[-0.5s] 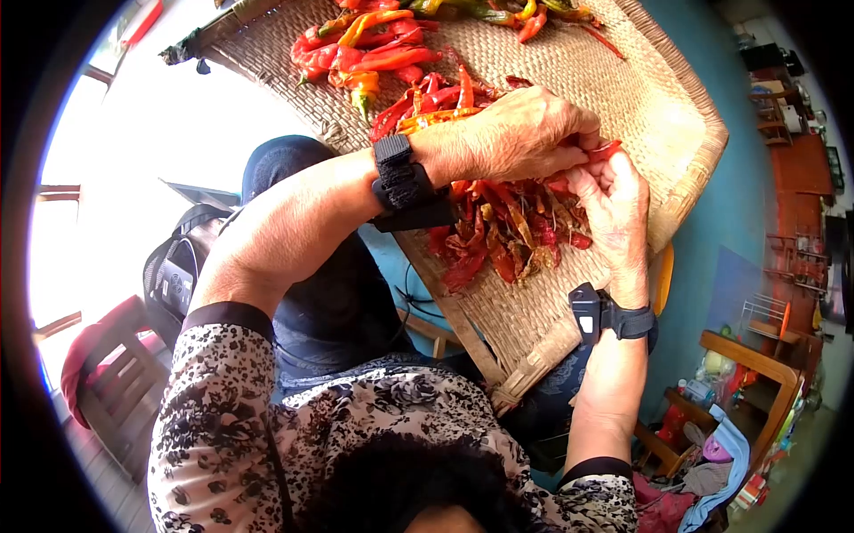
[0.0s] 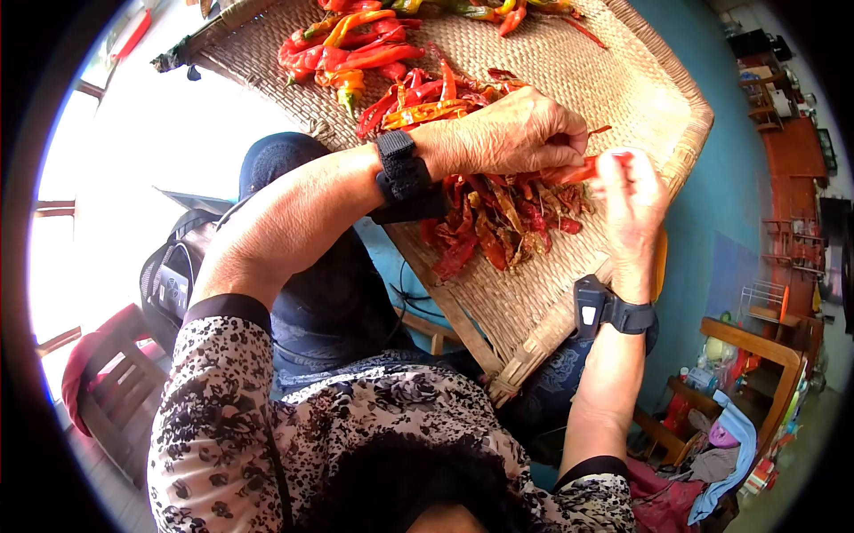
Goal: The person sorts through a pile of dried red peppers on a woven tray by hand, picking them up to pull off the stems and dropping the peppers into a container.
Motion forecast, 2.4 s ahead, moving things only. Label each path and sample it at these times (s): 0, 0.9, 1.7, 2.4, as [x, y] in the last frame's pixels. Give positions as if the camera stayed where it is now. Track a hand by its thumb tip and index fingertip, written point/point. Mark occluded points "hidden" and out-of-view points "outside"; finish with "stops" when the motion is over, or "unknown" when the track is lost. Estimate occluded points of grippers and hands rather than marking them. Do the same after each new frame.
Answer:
dried red pepper: [591, 168] [622, 156] hidden hidden
dried red pepper: hidden hidden [561, 160] [630, 179]
left hand: [571, 159]/[572, 147] [544, 152]/[553, 126] [562, 153]/[570, 141] [561, 151]/[575, 140]
right hand: [602, 150]/[601, 152] [620, 140]/[621, 139] [579, 156]/[582, 127] [658, 170]/[656, 162]

